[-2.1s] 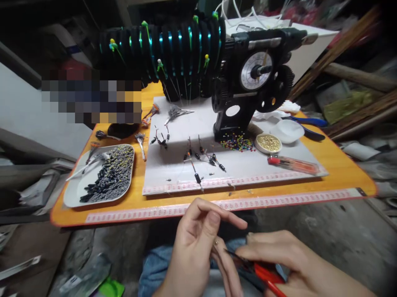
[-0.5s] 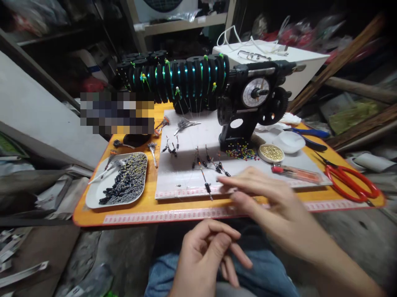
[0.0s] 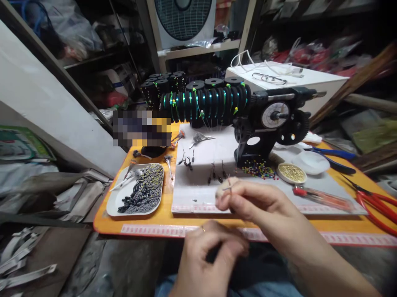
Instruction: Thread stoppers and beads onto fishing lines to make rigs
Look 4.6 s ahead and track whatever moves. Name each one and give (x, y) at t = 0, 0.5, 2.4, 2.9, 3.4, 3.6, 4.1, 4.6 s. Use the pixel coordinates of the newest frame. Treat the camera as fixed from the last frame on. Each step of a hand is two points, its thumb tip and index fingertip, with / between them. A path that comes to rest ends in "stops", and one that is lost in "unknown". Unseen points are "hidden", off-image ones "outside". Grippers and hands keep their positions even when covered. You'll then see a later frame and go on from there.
small metal swivel: hidden hidden hidden hidden (146, 209) (180, 244) (187, 249) (190, 253)
left hand: (242, 239)/(253, 254) (224, 250)/(250, 285) unknown
right hand: (226, 195)/(223, 213) (220, 187)/(221, 203) unknown

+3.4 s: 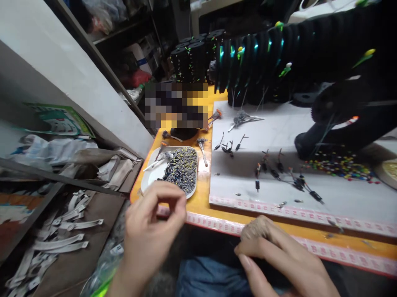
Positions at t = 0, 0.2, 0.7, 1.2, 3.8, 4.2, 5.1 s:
fishing line rig with black sleeve and stoppers: (257, 186) (250, 183) (251, 184) (253, 186) (263, 178) (248, 182) (266, 181)
small metal swivel: (185, 198) (233, 249) (247, 262) (249, 265) (312, 278) (305, 281) outside
left hand: (183, 201)/(187, 205) (230, 247)/(227, 248) (254, 259)/(241, 248) (256, 265)/(241, 252) (324, 296)/(278, 242) outside/(275, 238) outside/(273, 256)
right hand: (252, 251)/(245, 264) (253, 260)/(257, 284) (262, 271)/outside (261, 271)/outside (308, 281)/(304, 262) (307, 281)/(311, 287) unknown

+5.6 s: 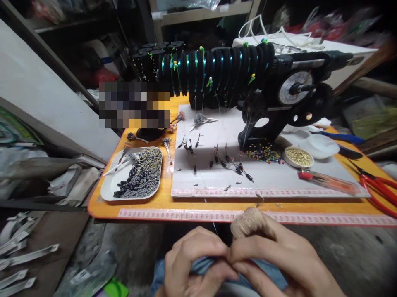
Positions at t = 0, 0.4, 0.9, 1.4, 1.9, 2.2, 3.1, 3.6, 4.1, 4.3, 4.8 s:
fishing line rig with black sleeve and stoppers: (195, 169) (199, 181) (198, 189) (203, 189) (222, 184) (203, 180) (220, 183) (225, 183) (214, 190) (202, 192) (202, 189)
left hand: (232, 269)/(228, 251) (220, 250)/(228, 251) (229, 253)/(219, 236) (230, 262)/(219, 238) (239, 267)/(255, 260) (226, 243)/(240, 260) (223, 236)/(226, 253) (220, 226)/(223, 218) (235, 230)/(251, 231) (226, 226)/(236, 232) (213, 219)/(222, 224)

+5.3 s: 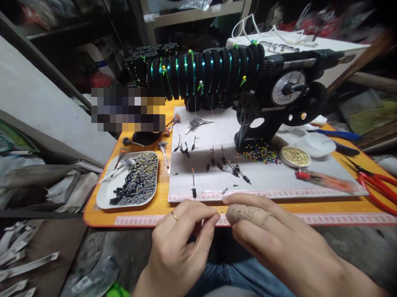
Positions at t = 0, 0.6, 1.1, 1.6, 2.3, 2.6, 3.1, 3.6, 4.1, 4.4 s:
fishing line rig with black sleeve and stoppers: (194, 193) (200, 198) (196, 196) (193, 194) (201, 195) (202, 196) (200, 196) (195, 195) stops
small metal swivel: hidden hidden hidden (219, 218) (213, 220) (208, 216) (216, 220) (211, 223) (212, 221) (213, 226)
left hand: (209, 217)/(220, 222) (221, 227)/(228, 230) (213, 219)/(215, 225) (213, 222)/(218, 222) (217, 221)/(206, 225) (212, 218)/(205, 224) (217, 223)/(217, 226) (208, 221)/(207, 224) (203, 221)/(209, 227) (202, 220)/(210, 231)
right hand: (238, 231)/(224, 238) (250, 239)/(242, 257) (222, 219)/(217, 221) (220, 220)/(223, 227) (220, 219)/(211, 225) (222, 216)/(210, 217) (222, 217)/(217, 222) (225, 217)/(221, 224) (220, 220)/(216, 229) (222, 224)/(214, 231)

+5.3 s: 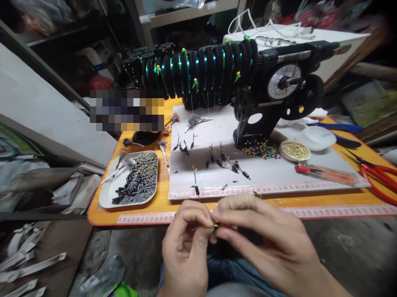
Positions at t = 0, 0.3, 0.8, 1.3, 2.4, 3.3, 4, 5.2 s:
fishing line rig with black sleeve and stoppers: (197, 191) (199, 192) (211, 177) (212, 191) (224, 190) (224, 191) (225, 191) (214, 186)
left hand: (206, 220)/(212, 231) (209, 222)/(215, 230) (195, 212)/(203, 209) (208, 194)/(212, 195) (216, 193)/(222, 195) (214, 191)/(222, 193) (217, 192)/(223, 194) (231, 200)/(253, 193)
right hand: (227, 227)/(215, 221) (227, 227)/(216, 226) (220, 213)/(214, 219) (232, 195)/(227, 195) (251, 189)/(248, 188) (261, 189)/(257, 191) (259, 192)/(255, 190) (259, 245)/(262, 257)

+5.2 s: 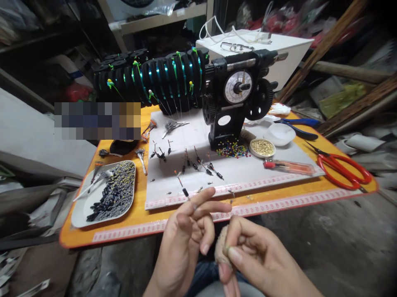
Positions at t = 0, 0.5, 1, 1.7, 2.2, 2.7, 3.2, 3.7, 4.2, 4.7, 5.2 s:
red-handled scissors: (340, 169) (340, 169) (340, 169) (340, 169) (345, 168) (287, 274) (259, 279) (281, 245) (322, 183) stops
fishing line rig with black sleeve and stoppers: (185, 192) (198, 194) (184, 194) (194, 186) (194, 186) (188, 193) (187, 194) (186, 190) (196, 197) (179, 203) (191, 186)
small metal swivel: hidden hidden (222, 241) (219, 243) (218, 244) (215, 248) (210, 252) hidden hidden hidden hidden
left hand: (190, 207)/(218, 196) (214, 212)/(223, 227) (207, 191)/(212, 197) (224, 213)/(237, 222) (212, 206)/(229, 216) (213, 217)/(231, 222) (210, 217)/(231, 226) (201, 215)/(220, 226) (215, 240)/(236, 249) (190, 222)/(212, 234) (202, 254)/(199, 215)
right hand: (222, 247)/(229, 257) (214, 252)/(220, 252) (231, 256)/(236, 283) (244, 248)/(237, 262) (330, 169)/(337, 158) (276, 294)/(259, 243) outside/(234, 265) unknown

